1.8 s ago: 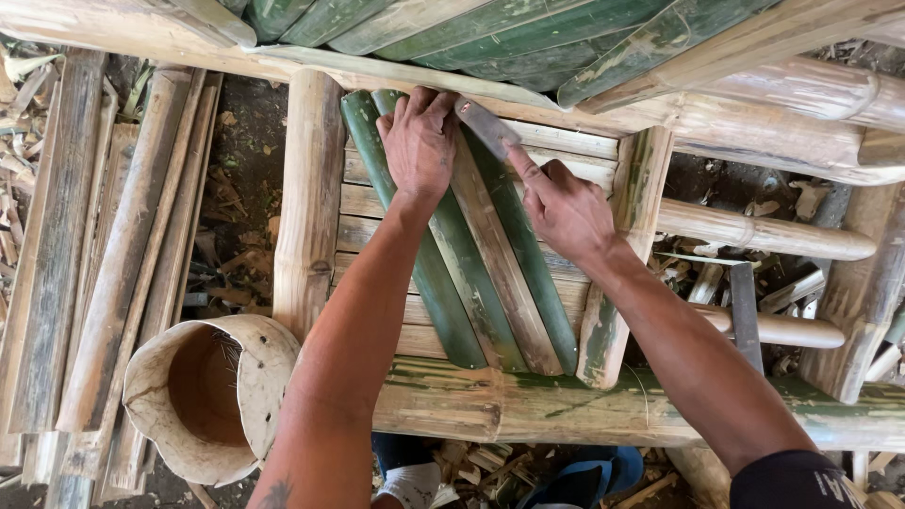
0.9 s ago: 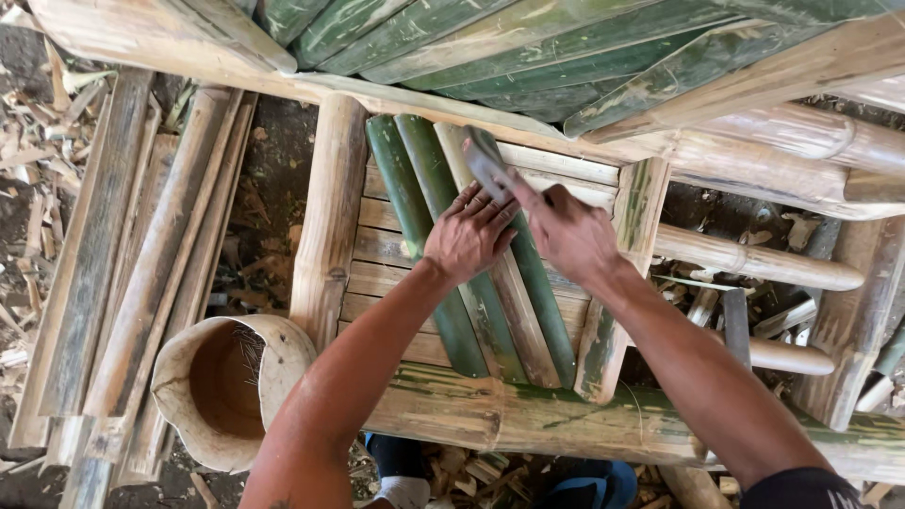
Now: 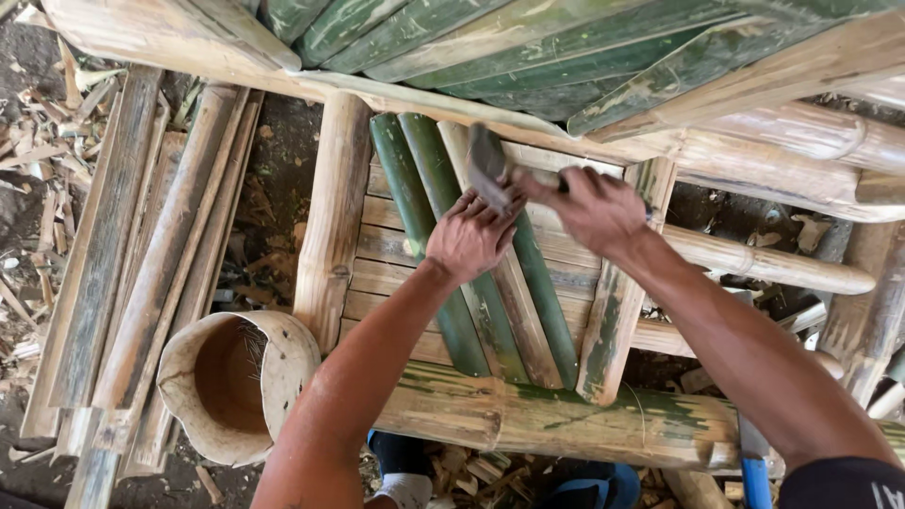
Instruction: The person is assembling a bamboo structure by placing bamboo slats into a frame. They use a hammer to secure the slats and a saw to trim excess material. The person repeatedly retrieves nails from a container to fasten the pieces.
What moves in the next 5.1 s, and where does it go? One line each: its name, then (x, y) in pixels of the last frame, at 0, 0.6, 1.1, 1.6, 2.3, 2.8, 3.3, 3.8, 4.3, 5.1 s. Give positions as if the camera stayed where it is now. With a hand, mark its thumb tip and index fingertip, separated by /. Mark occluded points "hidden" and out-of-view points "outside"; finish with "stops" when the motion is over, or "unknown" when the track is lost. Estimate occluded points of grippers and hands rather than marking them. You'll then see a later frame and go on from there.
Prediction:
claw hammer with orange and black handle: (544, 188) (541, 176) (542, 164) (655, 316) (485, 386) (473, 401) stops
left hand: (507, 227)/(512, 194) (510, 221)/(523, 186) (511, 227)/(523, 195) (557, 319)/(564, 302) (374, 374)/(368, 354) (96, 388)/(107, 375) (197, 405)/(140, 372) (173, 368)/(174, 352) (163, 390)/(165, 375) (361, 437)/(361, 403)
right hand: (551, 193)/(511, 177) (558, 180)/(514, 164) (540, 196)/(522, 176) (650, 321)/(674, 279) (479, 385)/(491, 360) (304, 500)/(294, 477) outside/(255, 501) outside/(274, 501) outside/(297, 492) (410, 439)/(387, 419)

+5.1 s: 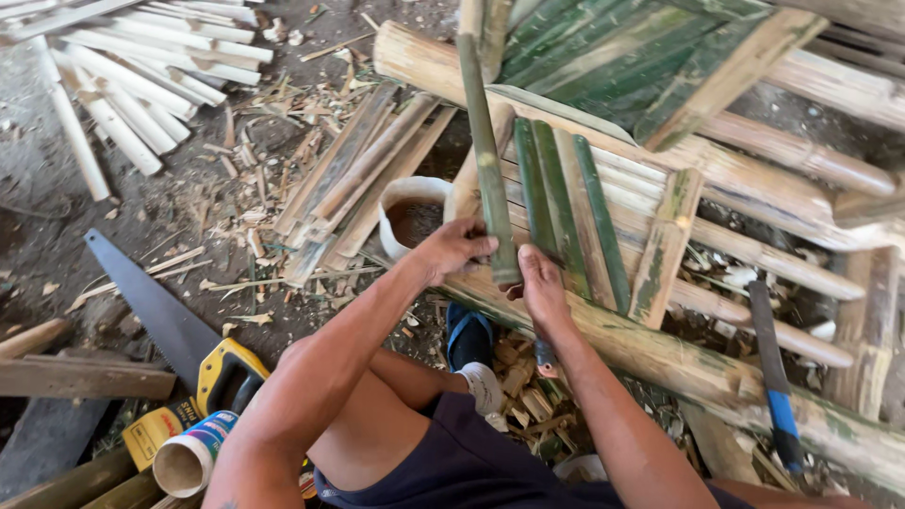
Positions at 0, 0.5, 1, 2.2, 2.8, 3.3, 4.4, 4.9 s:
machete with blue handle: (774, 375) (774, 375) (774, 375) (799, 462) (781, 440) (698, 339) (685, 360) (651, 362)
olive green bamboo slat: (486, 163) (589, 251) (643, 292) (731, 453) (721, 421) (630, 265) (638, 255) (640, 265)
left hand: (498, 241)/(494, 241) (584, 276)/(574, 260) (645, 282)/(616, 256) (701, 451)/(680, 436) (687, 426)/(668, 404) (634, 256)/(622, 243) (632, 287)/(655, 270) (634, 285)/(657, 269)
right hand: (525, 252)/(507, 253) (627, 346)/(627, 331) (698, 398)/(700, 386) (771, 486)/(791, 493) (749, 471)/(760, 479) (676, 380)/(688, 380) (653, 399)/(674, 393) (623, 420)/(640, 413)

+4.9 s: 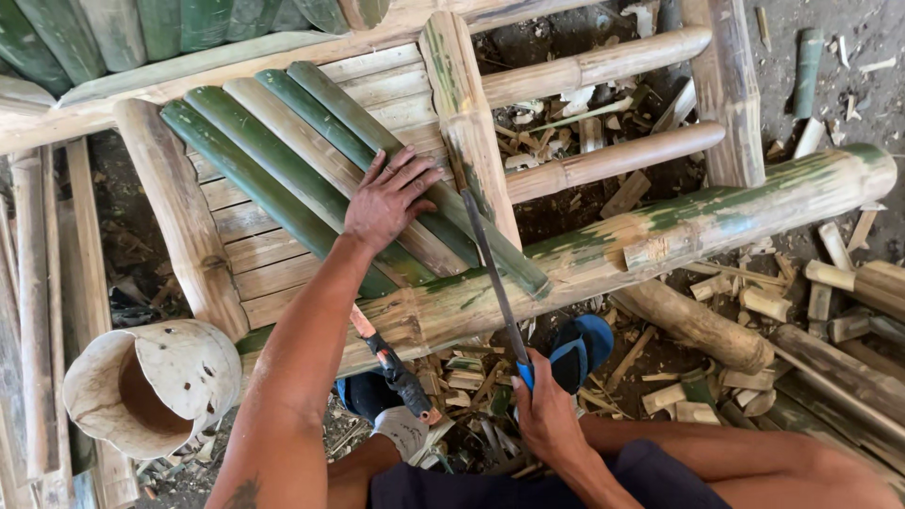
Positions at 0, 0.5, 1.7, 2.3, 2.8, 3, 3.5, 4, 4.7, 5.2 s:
machete with blue handle: (501, 297) (495, 300) (612, 344) (679, 254) (653, 250) (650, 246) (718, 196) (673, 228) (696, 236) (660, 237)
olive green bamboo slat: (419, 180) (416, 176) (439, 180) (603, 264) (600, 257) (595, 260) (699, 217) (649, 234) (544, 228) (538, 244)
left hand: (432, 207)/(438, 169) (432, 209)/(438, 168) (458, 212)/(470, 189) (598, 300)/(598, 259) (573, 314)/(581, 263) (537, 328)/(540, 289) (611, 337)/(617, 305) (594, 334)/(596, 306) (603, 252)/(607, 235) (604, 272)/(604, 251)
right hand: (516, 378)/(527, 349) (508, 374)/(519, 345) (606, 417)/(630, 388) (656, 315)/(668, 304) (641, 299)/(655, 294) (646, 295)/(657, 291) (690, 283)/(709, 271) (665, 280)/(689, 264) (685, 310)/(705, 294) (665, 297)/(674, 290)

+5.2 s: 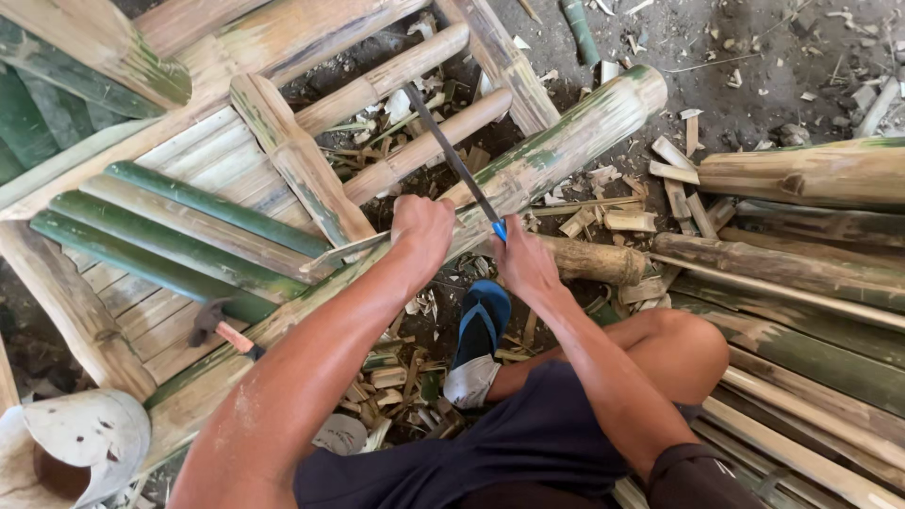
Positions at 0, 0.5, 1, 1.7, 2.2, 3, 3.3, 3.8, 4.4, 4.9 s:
claw hammer with orange and black handle: (247, 346) (247, 346) (247, 346) (247, 346) (247, 346) (247, 346) (226, 361) (185, 393) (232, 371) (341, 265)
machete with blue handle: (477, 191) (473, 198) (473, 194) (479, 169) (437, 189) stops
olive green bamboo slat: (392, 233) (392, 233) (391, 230) (274, 236) (226, 196) (210, 189) stops
left hand: (436, 234)/(432, 217) (436, 230)/(433, 214) (429, 233)/(425, 216) (319, 245)/(323, 211) (247, 227)/(261, 189) (212, 237)/(188, 196) (28, 355)/(25, 339) (72, 442)/(84, 434) outside (254, 255)/(245, 247)
right hand: (496, 238)/(505, 230) (495, 238)/(507, 225) (495, 236)/(510, 227) (505, 218)/(521, 192) (342, 238)/(343, 213) (275, 236)/(278, 206) (218, 359)/(222, 334) (189, 394)/(185, 373) (229, 366)/(226, 350) (352, 290)/(352, 260)

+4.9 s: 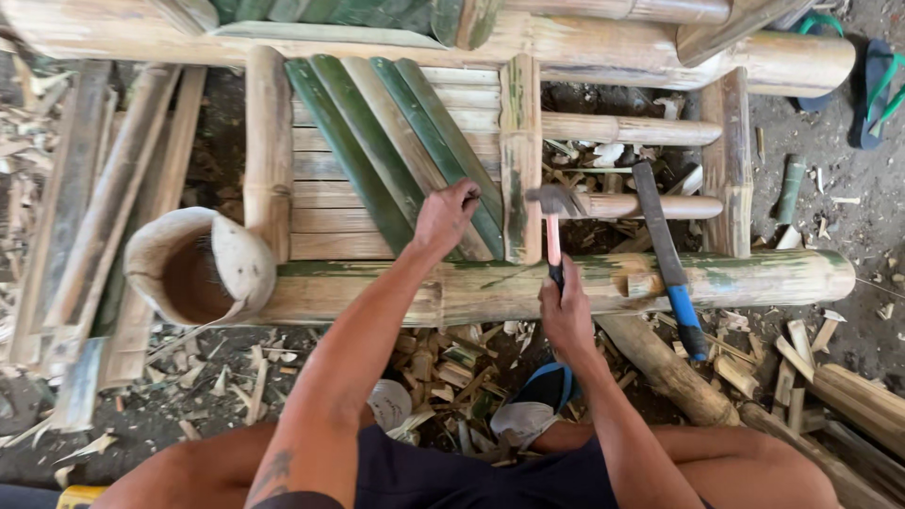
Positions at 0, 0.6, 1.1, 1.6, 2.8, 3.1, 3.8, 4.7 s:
claw hammer with orange and black handle: (554, 254) (547, 239) (545, 251) (534, 253) (522, 254) (489, 242) (334, 276) (447, 172)
left hand: (479, 200)/(476, 190) (494, 202)/(492, 196) (495, 210)/(491, 207) (496, 209)/(495, 201) (468, 202)/(493, 156) (413, 199)/(427, 185) (260, 261)/(264, 262) (314, 99)/(312, 83)
right hand: (545, 279)/(556, 255) (545, 263)/(553, 242) (547, 270)/(551, 252) (537, 269)/(545, 267) (537, 272)/(545, 260) (494, 263)/(497, 265) (333, 299)/(348, 302) (443, 190)/(453, 200)

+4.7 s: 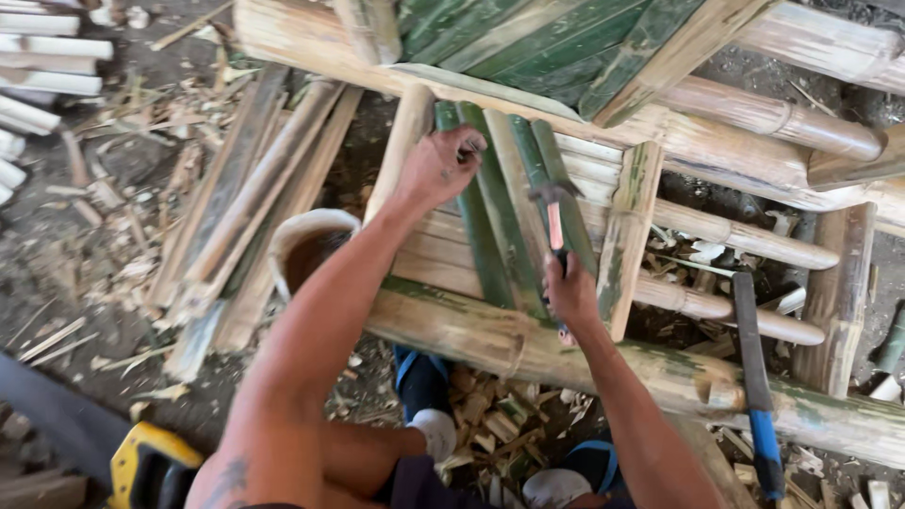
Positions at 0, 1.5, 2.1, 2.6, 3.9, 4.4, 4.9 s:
claw hammer with orange and black handle: (557, 243) (575, 186) (584, 193) (566, 178) (545, 179) (465, 299) (440, 322)
olive green bamboo slat: (564, 191) (545, 201) (542, 194) (539, 198) (544, 196) (554, 225) (554, 225)
left hand: (476, 160)/(479, 146) (523, 147)/(519, 142) (524, 209)/(536, 186) (521, 223)/(539, 197) (523, 224)/(536, 197) (373, 237)/(365, 242) (339, 276)/(337, 274)
right hand: (550, 258)/(554, 269) (581, 194)/(582, 198) (582, 196)/(585, 191) (579, 194)/(586, 194) (556, 189)/(561, 196) (456, 316)/(462, 323) (431, 343)/(446, 347)

